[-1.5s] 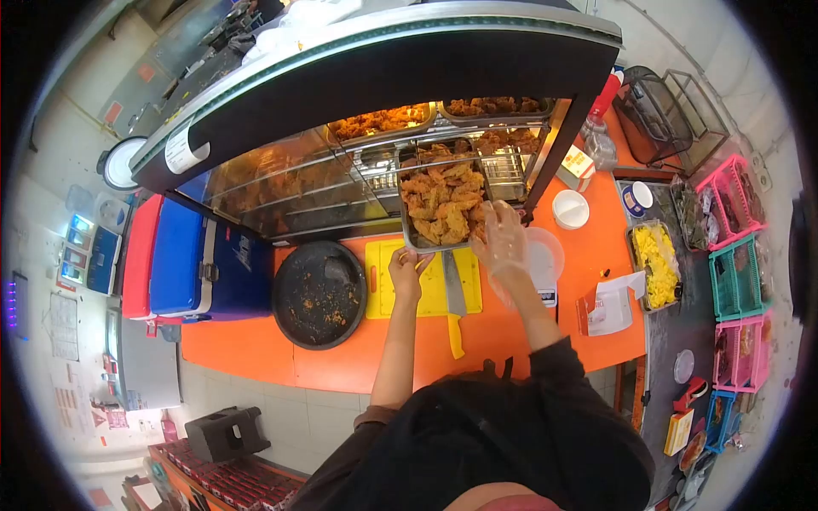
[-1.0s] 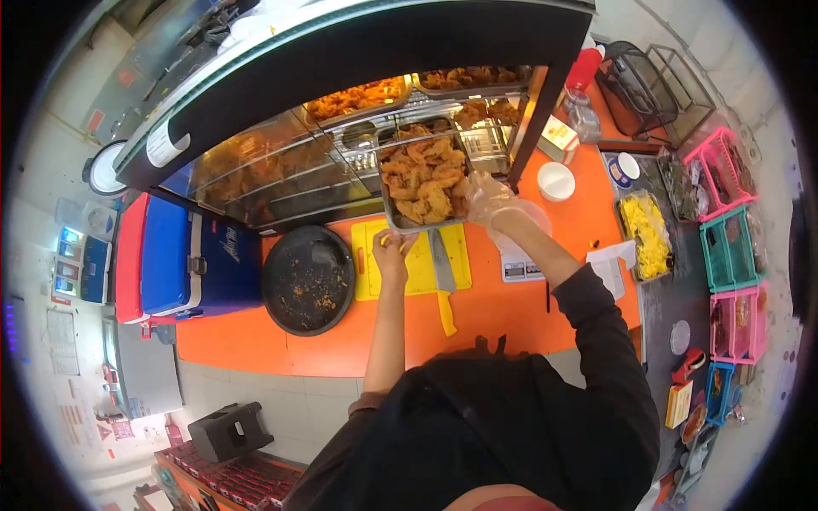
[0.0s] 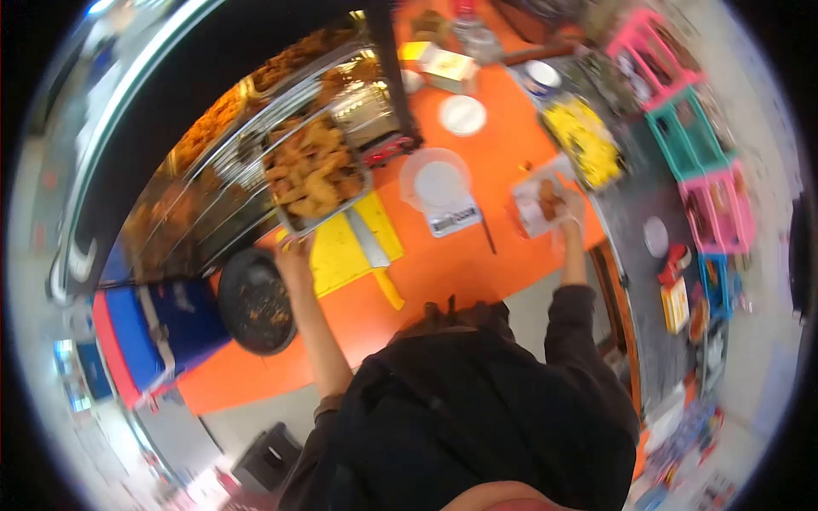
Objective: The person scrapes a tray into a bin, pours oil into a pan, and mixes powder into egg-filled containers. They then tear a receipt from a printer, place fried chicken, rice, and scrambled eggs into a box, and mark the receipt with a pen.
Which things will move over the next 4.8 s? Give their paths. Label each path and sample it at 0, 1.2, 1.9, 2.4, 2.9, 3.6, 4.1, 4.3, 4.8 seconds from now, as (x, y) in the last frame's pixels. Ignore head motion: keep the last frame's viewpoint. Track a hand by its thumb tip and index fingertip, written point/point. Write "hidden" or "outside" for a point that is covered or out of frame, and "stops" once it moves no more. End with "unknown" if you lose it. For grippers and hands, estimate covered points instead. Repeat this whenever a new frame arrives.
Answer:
metal tray of fried chicken: (311, 170) (300, 182) (306, 171) (272, 143) (262, 143) stops
fried chicken piece: hidden (297, 157) (401, 176) (558, 203) hidden hidden hidden hidden (554, 196)
sliding glass door of the food warmer: (185, 230) (185, 230) (185, 230) (185, 230) (185, 230) (189, 222) (314, 118) stops
white paper receipt: (79, 259) (79, 259) (79, 259) (79, 259) (79, 259) (79, 259) (79, 259) (80, 262) (437, 151)
left hand: (300, 237)/(295, 236) (298, 246)/(301, 245) (301, 232)/(301, 233) (275, 180)/(272, 193) (237, 202)/(237, 207) (126, 271)/(124, 272) (125, 272)/(127, 261) (78, 289)/(79, 282) (441, 181)/(423, 142)
right hand: (559, 197)/(563, 194) (284, 179)/(294, 164) (411, 182)/(408, 175) (554, 204)/(558, 200) (546, 180)/(558, 179) (522, 182)/(530, 179) (544, 191)/(546, 187) (575, 231)/(577, 230) (613, 238)/(613, 236)

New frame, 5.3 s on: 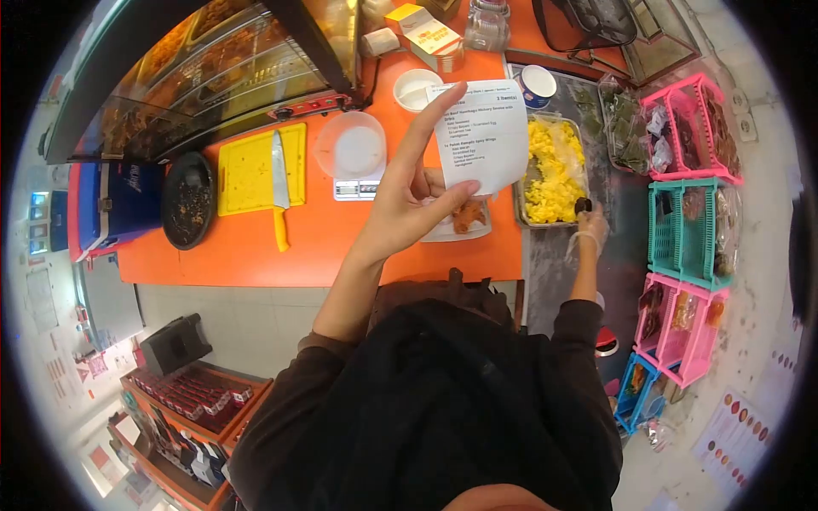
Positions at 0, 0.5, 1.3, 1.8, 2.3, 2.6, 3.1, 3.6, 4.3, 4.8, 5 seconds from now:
white paper receipt: (482, 137) (479, 110) (456, 114) (426, 122) (359, 195) (342, 222) (366, 200) (527, 122) (533, 99) (417, 136) (387, 175)
black serving spoon: (583, 207) (584, 208) (558, 157) (536, 165) (547, 169) (463, 214) (510, 202) (533, 182) stops
scoop of scrambled egg: hidden hidden hidden hidden (545, 173) (456, 220) (428, 233) stops
clear packet of green garnish: hidden hidden hidden hidden hidden hidden hidden hidden (649, 165) (662, 146) (671, 153)
left hand: (472, 186)/(449, 92) (501, 138)/(483, 84) (481, 132)/(455, 86) (449, 142)/(419, 99) (382, 215)/(349, 177) (357, 241)/(327, 208) (393, 237)/(345, 180) (549, 168)/(517, 88) (555, 133)/(528, 72) (459, 175)/(403, 110) (430, 208)/(372, 151)
right hand: (583, 215)/(598, 204) (576, 216)/(595, 208) (554, 179)/(570, 158) (535, 175)/(550, 161) (539, 174)/(554, 183) (454, 223)/(465, 220) (514, 215)/(514, 216) (619, 140)/(629, 138) (647, 153)/(653, 157) (676, 145)/(676, 138) (687, 149)/(693, 141)

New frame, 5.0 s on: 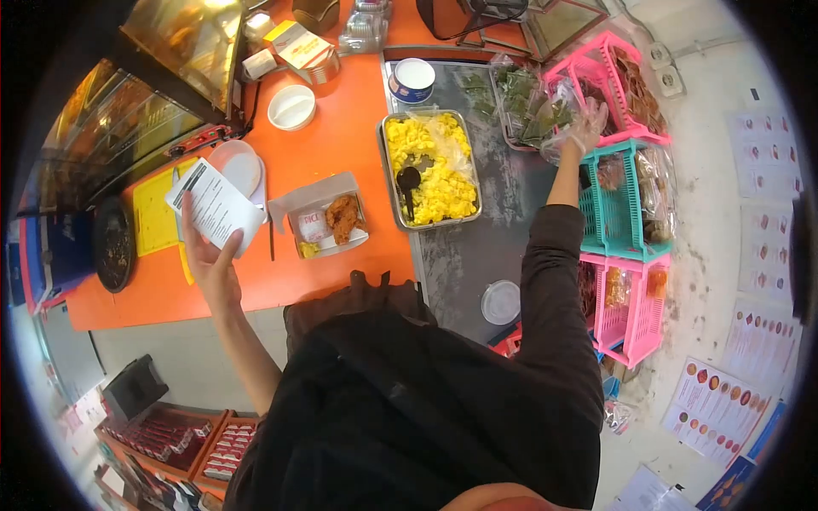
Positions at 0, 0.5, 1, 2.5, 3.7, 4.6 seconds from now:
white paper receipt: (215, 208) (214, 213) (245, 155) (390, 181) (251, 250) (216, 279)
clear packet of green garnish: (570, 121) (355, 230) (311, 225) stops
clear packet of red sauce: hidden hidden hidden hidden (614, 208) (323, 227)
left hand: (245, 234)/(192, 191) (238, 244)/(185, 205) (262, 182)/(221, 144) (434, 238)/(410, 189) (263, 254)/(244, 227) (234, 297)/(202, 268)
right hand: (590, 113)/(596, 104) (367, 193)/(357, 203) (581, 95)/(586, 91) (448, 149)/(445, 134) (614, 215)/(617, 220) (315, 247)/(328, 246)

